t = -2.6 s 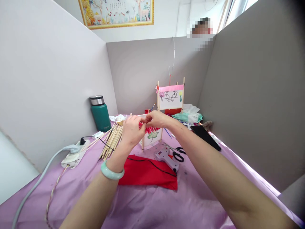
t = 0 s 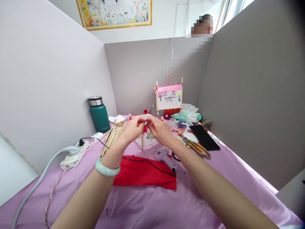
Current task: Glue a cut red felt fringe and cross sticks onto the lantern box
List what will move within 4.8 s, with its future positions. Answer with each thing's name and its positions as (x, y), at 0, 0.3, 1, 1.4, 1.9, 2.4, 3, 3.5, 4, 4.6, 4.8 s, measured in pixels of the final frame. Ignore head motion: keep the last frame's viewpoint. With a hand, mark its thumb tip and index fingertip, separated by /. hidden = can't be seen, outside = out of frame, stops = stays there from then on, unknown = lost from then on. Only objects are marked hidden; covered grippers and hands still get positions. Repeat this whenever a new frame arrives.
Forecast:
red felt fringe: (146, 128) (146, 129) (145, 129) (145, 130) (146, 128) (151, 127) (154, 126) (154, 127) (152, 127) (144, 131) (144, 131)
left hand: (143, 124)/(146, 123) (141, 125)/(144, 122) (142, 131)/(143, 131) (139, 129)/(141, 128) (136, 123)/(138, 117) (145, 124)/(148, 116) (148, 123)/(151, 125) (149, 124)/(153, 124) (143, 122)/(144, 120) (128, 125)/(130, 123) (132, 126)/(136, 124)
right hand: (149, 125)/(144, 121) (148, 123)/(145, 120) (146, 125)/(144, 125) (147, 126)/(145, 128) (150, 126)/(145, 118) (157, 125)/(153, 115) (165, 128)/(164, 120) (159, 130)/(153, 117) (167, 128)/(167, 120) (164, 132)/(163, 122) (159, 131)/(155, 120)

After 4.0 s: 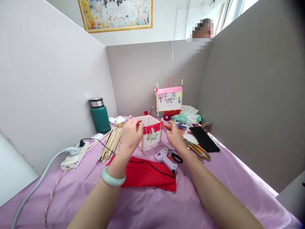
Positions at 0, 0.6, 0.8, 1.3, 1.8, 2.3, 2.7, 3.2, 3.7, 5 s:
paper lantern box with wooden frame: (150, 134) (144, 135) (144, 136) (143, 136) (145, 133) (145, 134) (146, 134) (147, 133) (146, 135) (146, 138)
red felt fringe: (152, 128) (143, 132) (143, 132) (142, 132) (145, 132) (145, 132) (148, 131) (148, 131) (148, 131) (141, 133)
left hand: (143, 123)/(144, 122) (128, 126)/(130, 124) (132, 128)/(136, 125) (137, 130)/(142, 129) (143, 131)/(146, 129) (143, 131)/(146, 129) (140, 132)/(145, 129) (145, 133)/(150, 129) (139, 132)/(146, 127) (147, 132)/(145, 120)
right hand: (167, 130)/(167, 121) (164, 134)/(163, 123) (159, 133)/(156, 121) (149, 135)/(143, 121) (150, 136)/(144, 123) (150, 136)/(144, 124) (157, 131)/(151, 115) (153, 134)/(148, 121) (163, 127)/(159, 115) (156, 134)/(148, 122)

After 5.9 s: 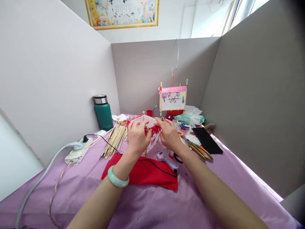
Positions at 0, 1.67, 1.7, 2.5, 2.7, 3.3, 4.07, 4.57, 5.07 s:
paper lantern box with wooden frame: (151, 136) (145, 133) stops
red felt fringe: (148, 130) (141, 130) stops
thin wooden stick: hidden hidden hidden hidden hidden (121, 114) (114, 117) (117, 113) (110, 131)
right hand: (162, 132)/(155, 119) (159, 140)/(160, 143) (156, 142)/(158, 144) (161, 137)/(164, 144) (163, 137)/(165, 144) (167, 133)/(166, 140) (204, 121)/(195, 128) unknown

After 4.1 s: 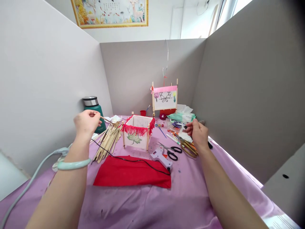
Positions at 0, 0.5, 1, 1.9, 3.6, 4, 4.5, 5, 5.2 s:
thin wooden stick: (106, 120) (108, 114) (103, 133) hidden hidden hidden hidden hidden hidden
thin wooden stick: hidden hidden hidden hidden (111, 131) (134, 125) (168, 136) (167, 134) (165, 134)
left hand: (99, 115)/(99, 114) (101, 117)/(101, 117) (100, 146)/(101, 148) unknown

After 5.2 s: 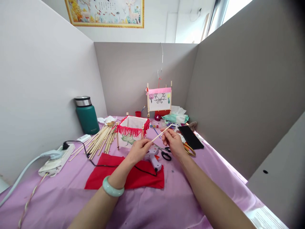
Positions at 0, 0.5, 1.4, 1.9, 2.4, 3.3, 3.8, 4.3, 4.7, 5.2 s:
thin wooden stick: (160, 135) (158, 137) (158, 138) (156, 137) (157, 138) (157, 139) (155, 138) (155, 138) (153, 138) (152, 140)
black-handled scissors: (164, 152) (164, 152) (164, 152) (164, 152) (164, 152) (164, 152) (164, 152) (164, 152) (164, 152) (169, 141)
right hand: (165, 130)/(161, 131) (162, 132)/(160, 135) (162, 132)/(163, 140) (160, 134)/(159, 138) (162, 136)/(160, 139) (160, 134)/(160, 141) (160, 135)/(159, 138) (159, 135)/(157, 141) (165, 152)/(166, 151) (169, 141)/(170, 138)

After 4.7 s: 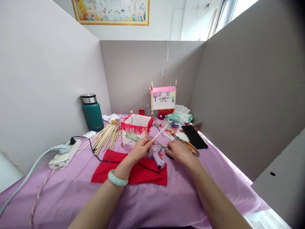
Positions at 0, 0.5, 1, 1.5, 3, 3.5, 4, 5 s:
black-handled scissors: (167, 150) (173, 139) (166, 140) (165, 142) (168, 141) (166, 141) (166, 142) (164, 141)
left hand: (154, 141)/(155, 145) (155, 141)/(158, 144) (152, 140)/(155, 142) (154, 141)/(156, 141) (153, 142)/(157, 140) (153, 141)/(155, 139) (153, 140)/(156, 139) (153, 140)/(155, 136)
right hand: (168, 150)/(170, 150) (172, 140)/(173, 137) (168, 145)/(165, 136) (165, 145)/(164, 137) (171, 143)/(166, 136) (166, 145)/(164, 139) (166, 145)/(165, 137) (160, 145)/(161, 138)

